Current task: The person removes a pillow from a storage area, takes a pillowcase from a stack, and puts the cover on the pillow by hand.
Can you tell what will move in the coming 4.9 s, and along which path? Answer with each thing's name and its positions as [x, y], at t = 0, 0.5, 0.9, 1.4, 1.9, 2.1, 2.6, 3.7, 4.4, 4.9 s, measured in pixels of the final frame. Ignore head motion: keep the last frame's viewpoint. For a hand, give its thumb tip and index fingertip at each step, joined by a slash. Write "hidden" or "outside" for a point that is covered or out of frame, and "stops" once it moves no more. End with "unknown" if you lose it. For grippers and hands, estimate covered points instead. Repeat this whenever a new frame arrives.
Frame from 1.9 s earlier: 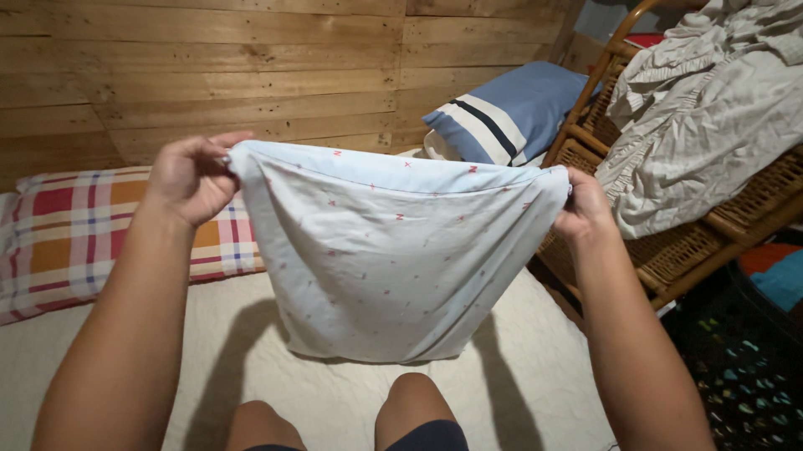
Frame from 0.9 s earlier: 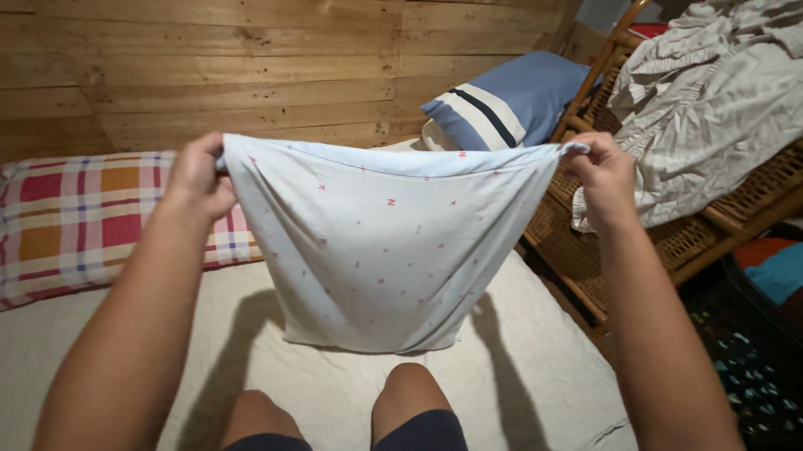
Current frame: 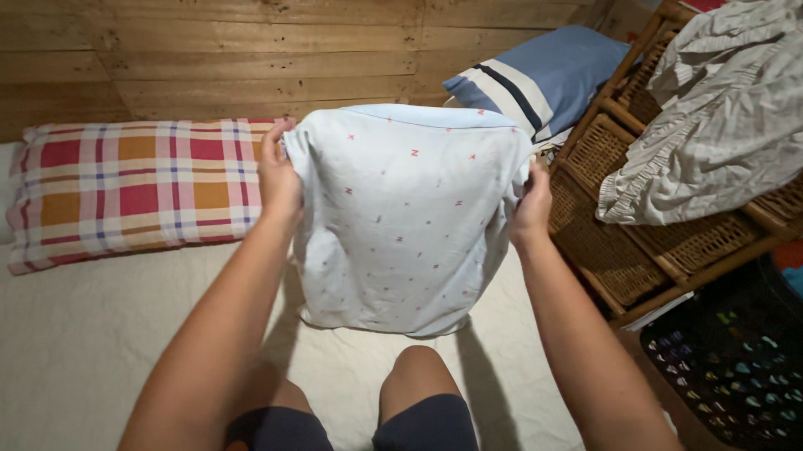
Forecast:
pale blue pillow with small letter print: [404, 219] [404, 221] [390, 224] [362, 248] [326, 213] [310, 213] [281, 228] [239, 275] [195, 230] [157, 196]
left hand: [298, 139]/[293, 127] [328, 131]/[296, 114] [403, 169]/[377, 89] [371, 228]/[345, 158] [314, 167]/[277, 157] [270, 150]/[250, 154] [161, 176]/[185, 178] outside/[30, 285] outside outside
right hand: [539, 162]/[516, 157] [523, 159]/[523, 147] [492, 150]/[486, 137] [451, 170]/[443, 157] [436, 212]/[442, 197] [444, 234]/[449, 227] [433, 272]/[427, 283] [354, 209]/[342, 220] [311, 182]/[302, 188] [272, 155]/[267, 158]

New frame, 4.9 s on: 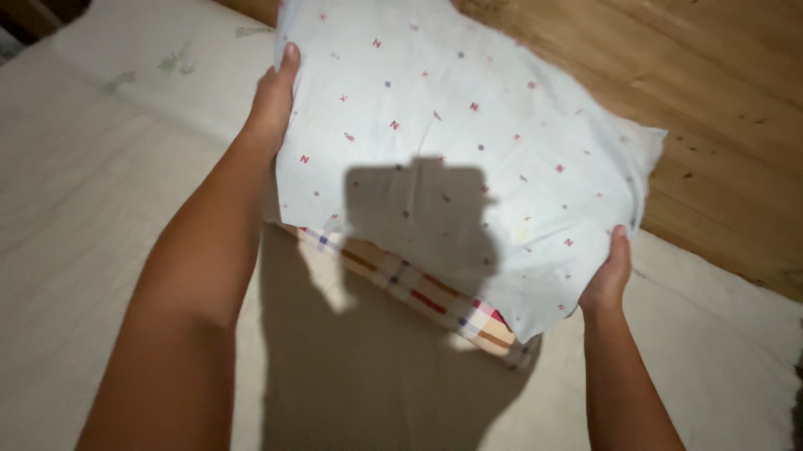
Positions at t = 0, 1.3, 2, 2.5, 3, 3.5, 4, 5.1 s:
pale blue pillow with small letter print: [454, 157] [435, 156] [442, 144] outside stops
left hand: [292, 49]/[302, 63] [415, 59]/[396, 30] [406, 84]/[385, 48] [525, 145]/[519, 103] [686, 226]/[687, 179] outside outside outside
right hand: [619, 229]/[597, 215] [518, 154]/[544, 134] [528, 166]/[554, 143] [581, 203]/[607, 177] [736, 268]/[778, 244] outside outside outside

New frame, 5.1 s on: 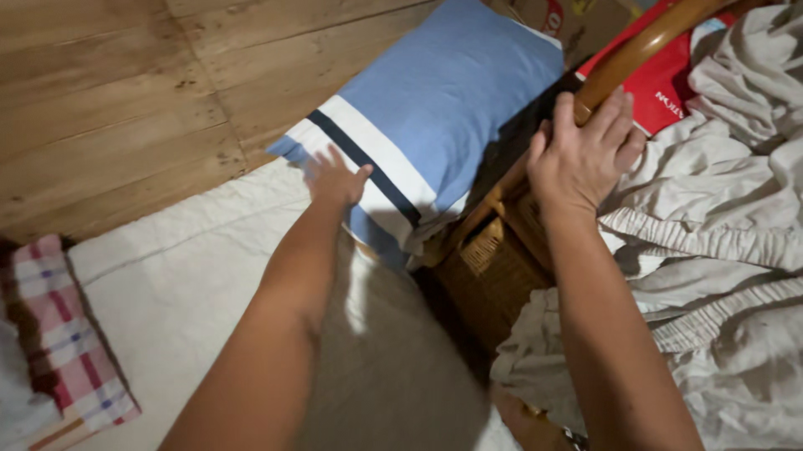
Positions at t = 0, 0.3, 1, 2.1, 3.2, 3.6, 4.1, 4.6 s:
blue pillow with white and navy stripes: [427, 123] [422, 116] [426, 119] [477, 140] [372, 190] [345, 229] [324, 278] [248, 371]
left hand: [371, 166]/[327, 143] [355, 163]/[307, 181] [339, 145]/[324, 179] [392, 192]/[396, 160] [266, 249]/[251, 220] [224, 300]/[219, 289] [159, 412]/[159, 398] outside
right hand: [546, 136]/[569, 109] [548, 133]/[569, 107] [550, 141]/[571, 113] [558, 137]/[581, 108] [490, 178]/[509, 138] [411, 264]/[414, 268] [387, 322]/[352, 311] [299, 346]/[299, 335]

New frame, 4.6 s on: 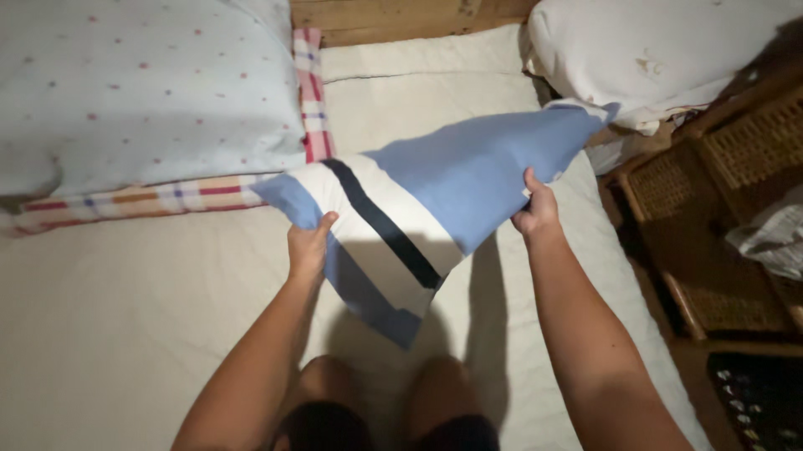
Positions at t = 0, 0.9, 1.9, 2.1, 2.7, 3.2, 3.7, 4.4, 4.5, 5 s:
blue pillow with white and navy stripes: [433, 200] [438, 238] [444, 363] [454, 395] [456, 420] outside outside outside outside [483, 429]
left hand: [334, 216]/[325, 215] [313, 247]/[294, 231] [270, 249]/[297, 174] [306, 285]/[325, 212] [323, 330]/[327, 264] [413, 317]/[464, 225] outside [443, 376]/[447, 315] [387, 349]/[390, 295] [209, 146]/[216, 105]
right hand: [529, 168]/[519, 166] [535, 227]/[519, 199] [644, 351]/[607, 304] [720, 360]/[692, 300] [598, 327]/[614, 308] outside outside outside outside outside

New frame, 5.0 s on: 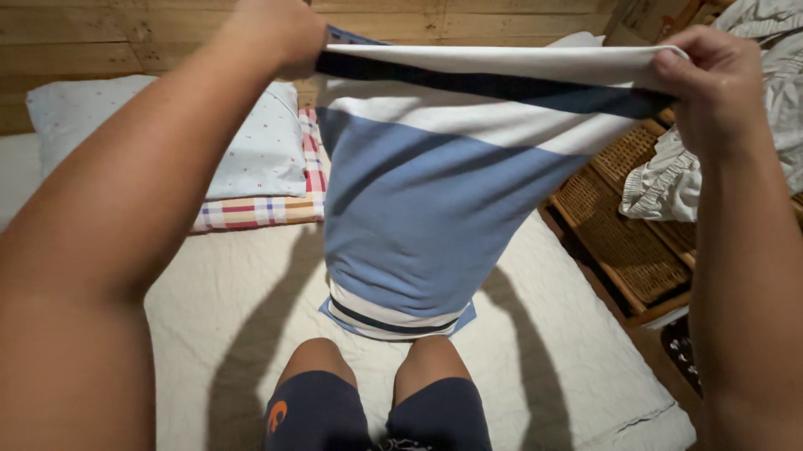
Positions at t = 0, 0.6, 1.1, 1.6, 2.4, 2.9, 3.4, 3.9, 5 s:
blue pillow with white and navy stripes: [433, 194] [425, 192] [425, 208] [425, 198] [428, 195] [414, 181] [416, 196] [410, 200] [419, 199]
left hand: [303, 63]/[304, 51] [288, 40]/[287, 13] [319, 45]/[293, 70] [271, 12]/[282, 5] outside outside outside [248, 19]/[259, 14] [270, 68]/[278, 33]
right hand: [661, 63]/[664, 67] [662, 4]/[663, 2] [635, 54]/[643, 54] [653, 53]/[683, 64] [646, 82]/[684, 80] [656, 30]/[662, 40] [647, 41]/[673, 41] [628, 82]/[619, 67] [624, 89]/[622, 98]

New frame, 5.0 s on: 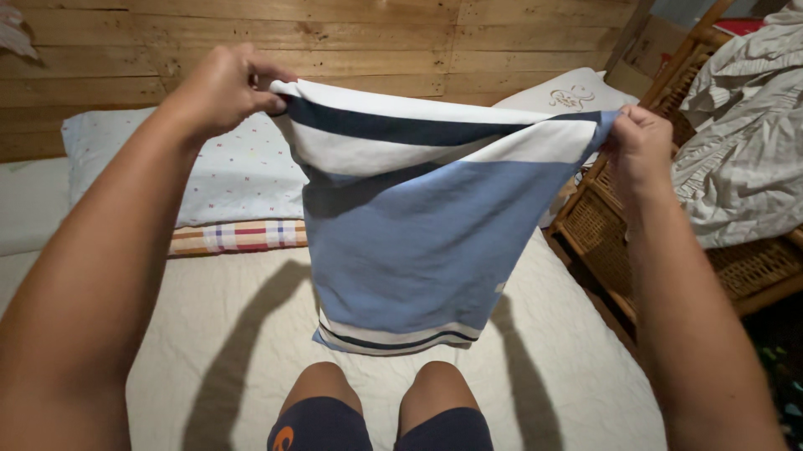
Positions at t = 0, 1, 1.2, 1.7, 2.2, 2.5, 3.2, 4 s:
blue pillow with white and navy stripes: [420, 225] [414, 237] [417, 234] [416, 241] [408, 245] [406, 233] [406, 231] [402, 239]
left hand: [281, 110]/[289, 80] [274, 100]/[300, 100] [280, 127]/[294, 104] [293, 129]/[290, 123] [286, 140]/[279, 126] [279, 136]/[292, 132] [287, 146]/[289, 148] [281, 159]/[280, 165]
right hand: [609, 119]/[607, 127] [588, 157]/[588, 147] [582, 171]/[587, 145] [580, 153]/[578, 146] [540, 171]/[549, 171] [541, 174]/[533, 165] [548, 169]/[548, 163] [526, 191]/[534, 185]

